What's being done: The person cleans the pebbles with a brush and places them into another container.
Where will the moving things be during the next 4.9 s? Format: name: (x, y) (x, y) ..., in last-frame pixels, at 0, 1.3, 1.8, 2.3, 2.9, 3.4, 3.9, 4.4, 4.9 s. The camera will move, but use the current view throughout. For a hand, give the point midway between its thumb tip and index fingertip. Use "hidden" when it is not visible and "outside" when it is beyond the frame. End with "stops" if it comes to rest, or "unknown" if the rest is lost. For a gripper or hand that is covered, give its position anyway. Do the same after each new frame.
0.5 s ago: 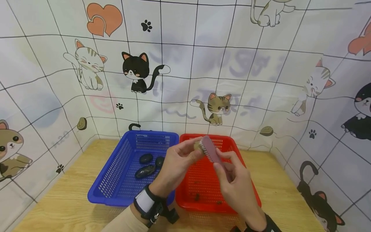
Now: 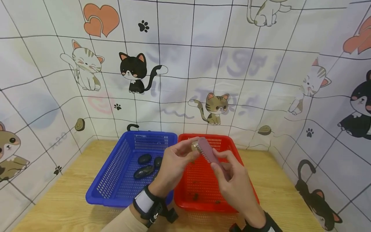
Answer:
small tan pebble: (195, 146) (197, 149) (197, 149) (197, 150) (198, 151) stops

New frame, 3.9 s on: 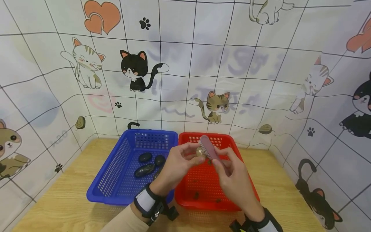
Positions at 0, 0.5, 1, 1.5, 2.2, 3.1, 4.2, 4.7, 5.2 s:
small tan pebble: (201, 152) (198, 153) (200, 151) (203, 155) (198, 149) (198, 149) (199, 149) (201, 148) (194, 144)
pink scrub brush: (210, 152) (208, 153) (213, 151) (212, 151) (213, 152) (213, 154) (210, 153) (223, 146) (223, 145)
left hand: (205, 151) (205, 151) (205, 150) (208, 154) (202, 148) (204, 149) (202, 147) (203, 145) (198, 144)
right hand: (214, 158) (213, 160) (217, 158) (215, 157) (215, 157) (216, 160) (214, 160) (226, 152) (227, 151)

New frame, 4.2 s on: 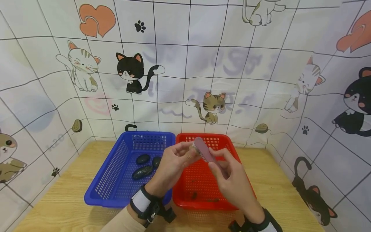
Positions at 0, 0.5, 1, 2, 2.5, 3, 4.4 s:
small tan pebble: (195, 150) (197, 149) (190, 145) (182, 153) (156, 147) hidden hidden
pink scrub brush: (206, 153) (219, 146) (219, 145) (221, 144) (225, 143) (227, 142) (222, 145)
left hand: (199, 147) (199, 145) (195, 145) (190, 155) (165, 151) (143, 159) (150, 162)
right hand: (210, 160) (222, 152) (223, 150) (226, 149) (229, 148) (232, 147) (227, 148)

